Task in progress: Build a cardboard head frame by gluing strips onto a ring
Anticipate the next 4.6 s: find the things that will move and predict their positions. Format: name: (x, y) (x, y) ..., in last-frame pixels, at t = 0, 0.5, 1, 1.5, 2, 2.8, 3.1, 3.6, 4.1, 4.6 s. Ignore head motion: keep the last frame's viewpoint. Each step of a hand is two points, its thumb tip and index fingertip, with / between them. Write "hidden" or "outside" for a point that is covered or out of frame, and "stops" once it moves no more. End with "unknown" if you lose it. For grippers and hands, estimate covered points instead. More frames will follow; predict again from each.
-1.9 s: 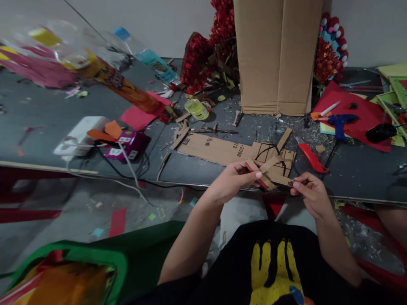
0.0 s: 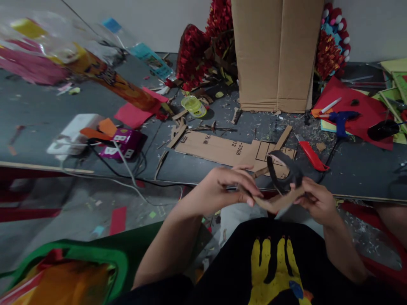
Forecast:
cardboard ring frame with arched strips: (280, 180) (280, 220) (273, 217) (274, 181) (280, 165) (270, 158) (270, 136) (286, 121) (278, 120) (287, 125)
cardboard strip with black print: (288, 198) (271, 207) (282, 204) (277, 184) (280, 165) (273, 161) (289, 155) (285, 151) stops
blue hot glue gun: (342, 120) (342, 120) (342, 120) (342, 120) (342, 120) (342, 120) (342, 120) (343, 119) (343, 110) (317, 131)
left hand: (259, 201)/(258, 200) (244, 210)/(253, 217) (245, 204)/(255, 210) (258, 185)/(263, 187) (262, 169)/(268, 170) (267, 149)/(262, 154) (262, 123)/(262, 128) (273, 119)/(270, 117) (267, 112)/(264, 112) (274, 122)/(270, 120)
right hand: (293, 199)/(287, 193) (303, 221)/(293, 225) (299, 223)/(291, 224) (291, 189)/(284, 194) (290, 171)/(292, 175) (288, 169)/(285, 170) (305, 170)/(300, 170) (337, 127)/(344, 127) (340, 124)/(334, 126) (313, 145)/(314, 147)

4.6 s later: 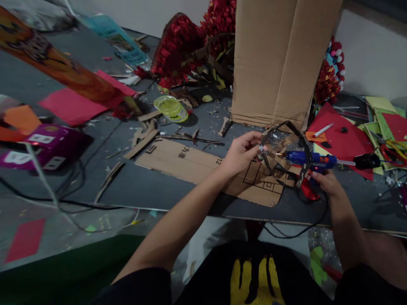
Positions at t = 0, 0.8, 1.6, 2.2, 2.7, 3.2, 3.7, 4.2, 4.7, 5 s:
cardboard ring frame with arched strips: (284, 152) (285, 158) (284, 157) (265, 135) (256, 128) (257, 128) (268, 136) (283, 154) (282, 158) (279, 160)
cardboard strip with black print: (282, 180) (282, 180) (282, 180) (282, 180) (282, 180) (275, 180) (295, 150) (287, 156) stops
blue hot glue gun: (313, 161) (312, 164) (314, 163) (320, 147) (328, 145) stops
left hand: (271, 148)/(266, 143) (271, 148)/(267, 146) (268, 147)/(265, 144) (256, 133)/(253, 129) (251, 127)/(250, 123) (250, 125)/(249, 119) (259, 131)/(254, 128) (267, 146)/(264, 140) (269, 143)/(266, 143) (269, 143)/(266, 145)
right hand: (307, 173)/(306, 173) (306, 175)/(303, 174) (307, 175)/(302, 172) (313, 154)/(317, 146) (327, 154)/(336, 145) (284, 184)/(286, 182) (306, 152)/(309, 150) (296, 159)/(300, 157) (293, 161)/(302, 163) (294, 161)/(300, 165)

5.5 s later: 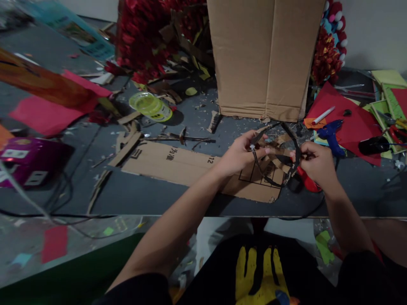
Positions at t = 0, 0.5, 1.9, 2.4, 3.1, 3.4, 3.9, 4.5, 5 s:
cardboard ring frame with arched strips: (276, 155) (269, 158) (275, 182) (276, 185) (278, 157) (276, 159) (270, 159) (277, 155) (272, 159)
cardboard strip with black print: (282, 152) (281, 151) (289, 169) (292, 162) (287, 156) (288, 158) (283, 156) (288, 154) (285, 157)
left hand: (274, 152)/(267, 140) (269, 149)/(265, 141) (254, 183)/(246, 178) (258, 176)/(255, 178) (274, 154)/(260, 137) (274, 153)/(264, 141) (271, 150)/(261, 143) (278, 150)/(266, 147) (272, 150)/(258, 155)
right hand: (292, 154)/(301, 160) (290, 154)/(293, 155) (300, 184)/(305, 187) unknown

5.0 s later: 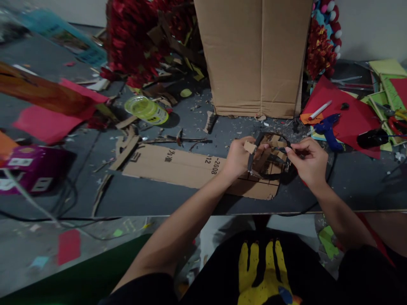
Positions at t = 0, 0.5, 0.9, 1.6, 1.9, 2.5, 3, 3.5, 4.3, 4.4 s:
left hand: (269, 147)/(255, 153) (271, 146)/(261, 150) (269, 145)/(259, 153) (260, 147)/(257, 152) (261, 146)/(257, 151) (260, 146)/(252, 153) (261, 143)/(255, 151) (261, 143)/(261, 134) stops

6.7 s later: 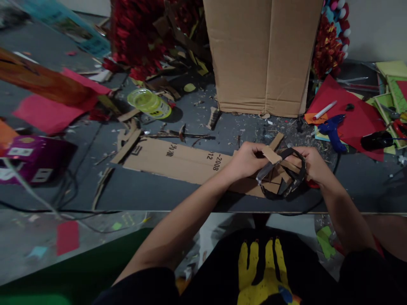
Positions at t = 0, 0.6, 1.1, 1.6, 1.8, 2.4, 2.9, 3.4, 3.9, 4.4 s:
cardboard ring frame with arched strips: (282, 171) (269, 165) (269, 157) (278, 176) (280, 172) (277, 172) (263, 153) (272, 160) (278, 158) (277, 160)
cardboard strip with black print: (291, 166) (286, 157) (285, 150) (289, 166) (291, 164) (289, 162) (286, 142) (287, 147) (290, 143) (291, 142)
left hand: (279, 162)/(276, 160) (276, 155)/(269, 153) (277, 150)/(271, 151) unknown
right hand: (282, 160)/(280, 161) (292, 149)/(293, 151) (303, 139)/(302, 144) (285, 164)/(289, 162) (282, 158)/(288, 163) (292, 152)/(291, 158) (295, 148)/(298, 148) (292, 152)/(293, 154) (305, 140)/(293, 143) (297, 147)/(292, 143)

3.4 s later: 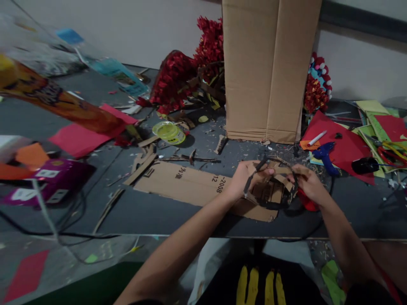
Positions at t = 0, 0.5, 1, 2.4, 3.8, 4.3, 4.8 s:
cardboard ring frame with arched strips: (271, 183) (276, 181) (276, 183) (275, 201) (253, 186) (260, 196) (262, 196)
cardboard strip with black print: (284, 170) (287, 167) (288, 166) (284, 184) (279, 190) (284, 217) (288, 204)
left hand: (275, 171)/(267, 175) (274, 170)/(266, 171) (270, 170)/(267, 172) (263, 186)/(267, 184) (253, 170)/(256, 167) (268, 191)/(271, 185) (269, 183)/(269, 182)
right hand: (289, 175)/(290, 177) (300, 165)/(289, 167) (294, 170)/(289, 167) (299, 187)/(297, 194) (317, 187)/(294, 185) (286, 200)/(281, 205) (281, 188)/(277, 192)

